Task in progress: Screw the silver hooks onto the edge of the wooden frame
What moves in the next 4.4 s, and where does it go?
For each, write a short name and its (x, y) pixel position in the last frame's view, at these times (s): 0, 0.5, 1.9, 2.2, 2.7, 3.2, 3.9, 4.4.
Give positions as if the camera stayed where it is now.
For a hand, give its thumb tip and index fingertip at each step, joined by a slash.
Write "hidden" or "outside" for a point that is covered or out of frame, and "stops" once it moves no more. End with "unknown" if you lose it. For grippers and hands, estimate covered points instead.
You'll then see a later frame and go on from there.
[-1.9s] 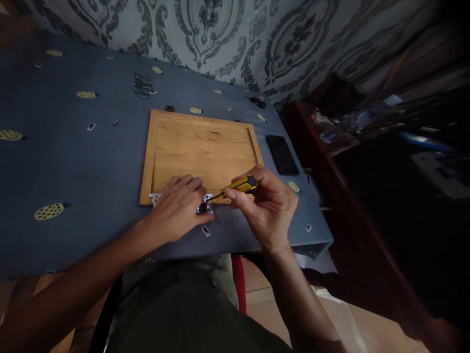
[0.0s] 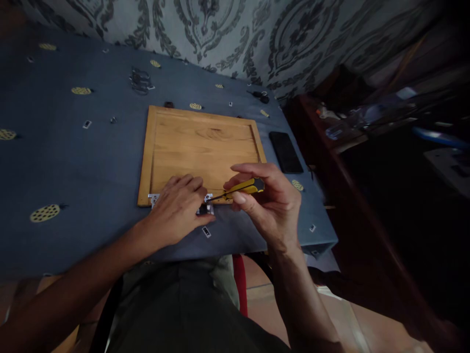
right hand: (227, 194)/(229, 171) (217, 190)/(221, 191) (237, 180)/(236, 187) (233, 183)/(232, 190) (234, 186)/(231, 193) (229, 189)/(225, 191) (229, 189)/(224, 191) (236, 190)/(228, 188)

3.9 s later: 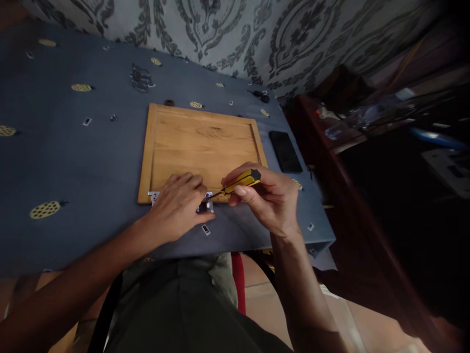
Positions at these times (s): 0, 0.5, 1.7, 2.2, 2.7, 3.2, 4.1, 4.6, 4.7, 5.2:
yellow and black screwdriver: (235, 184) (240, 188) (242, 191) (242, 190) (243, 193) (239, 200) (244, 192) (242, 190) (240, 192) (244, 191)
right hand: (229, 186)/(224, 188) (236, 187)/(228, 185) (240, 187)/(234, 187) (241, 185)/(235, 185) (238, 188)/(235, 189) (232, 195)/(229, 194) (245, 184)/(241, 188) (237, 183)/(237, 189) (234, 185)/(236, 189) (241, 183)/(240, 186)

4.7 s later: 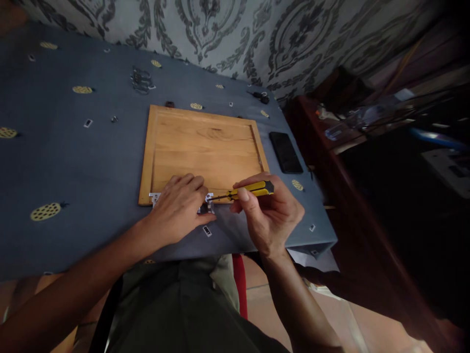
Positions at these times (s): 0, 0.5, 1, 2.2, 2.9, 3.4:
yellow and black screwdriver: (242, 193) (245, 192) (246, 192) (240, 187) (239, 187) (268, 197)
right hand: (235, 186)/(237, 190) (243, 184)/(241, 188) (245, 183)/(244, 189) (224, 182)/(234, 193) (223, 184)/(233, 196) (265, 185)/(264, 196)

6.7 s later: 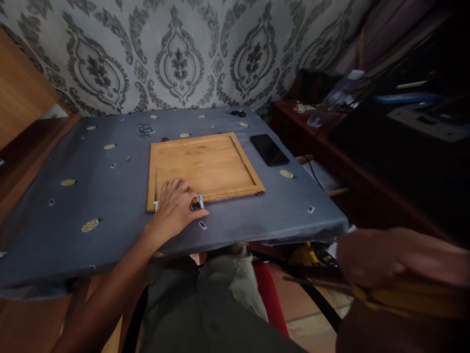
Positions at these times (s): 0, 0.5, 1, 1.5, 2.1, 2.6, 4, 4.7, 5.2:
yellow and black screwdriver: hidden (281, 228) (239, 187) (217, 180) (211, 181) (205, 178) (204, 177) (205, 177) (217, 170)

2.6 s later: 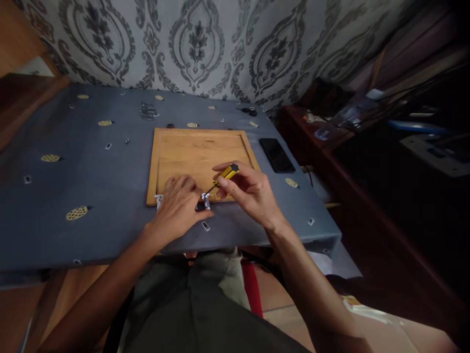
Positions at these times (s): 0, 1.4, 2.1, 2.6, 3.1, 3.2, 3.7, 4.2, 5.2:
yellow and black screwdriver: (222, 178) (220, 177) (222, 177) (238, 172) (228, 178) (228, 178) (224, 178) (227, 179) (277, 222)
right hand: (214, 180)/(212, 174) (205, 173)/(225, 185) (205, 174)/(229, 185) (223, 165)/(243, 182) (217, 172)/(232, 187) (216, 171)/(231, 186) (209, 173)/(230, 187) (216, 171)/(234, 186) (283, 201)/(271, 216)

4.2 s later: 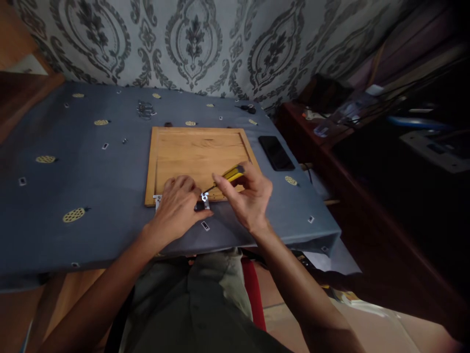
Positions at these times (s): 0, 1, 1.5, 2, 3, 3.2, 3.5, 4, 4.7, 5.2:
yellow and black screwdriver: (226, 178) (278, 221) (236, 260) (239, 315) (299, 191) (295, 165) (303, 170) (292, 175) (290, 175) (295, 176)
right hand: (215, 170)/(233, 186) (284, 200)/(271, 215) (236, 269)/(231, 258) (253, 330)/(252, 332) (317, 158)/(298, 169) (296, 143)/(295, 153) (296, 158)/(303, 158) (286, 164)/(295, 164) (288, 166)/(295, 162) (292, 168)/(294, 165)

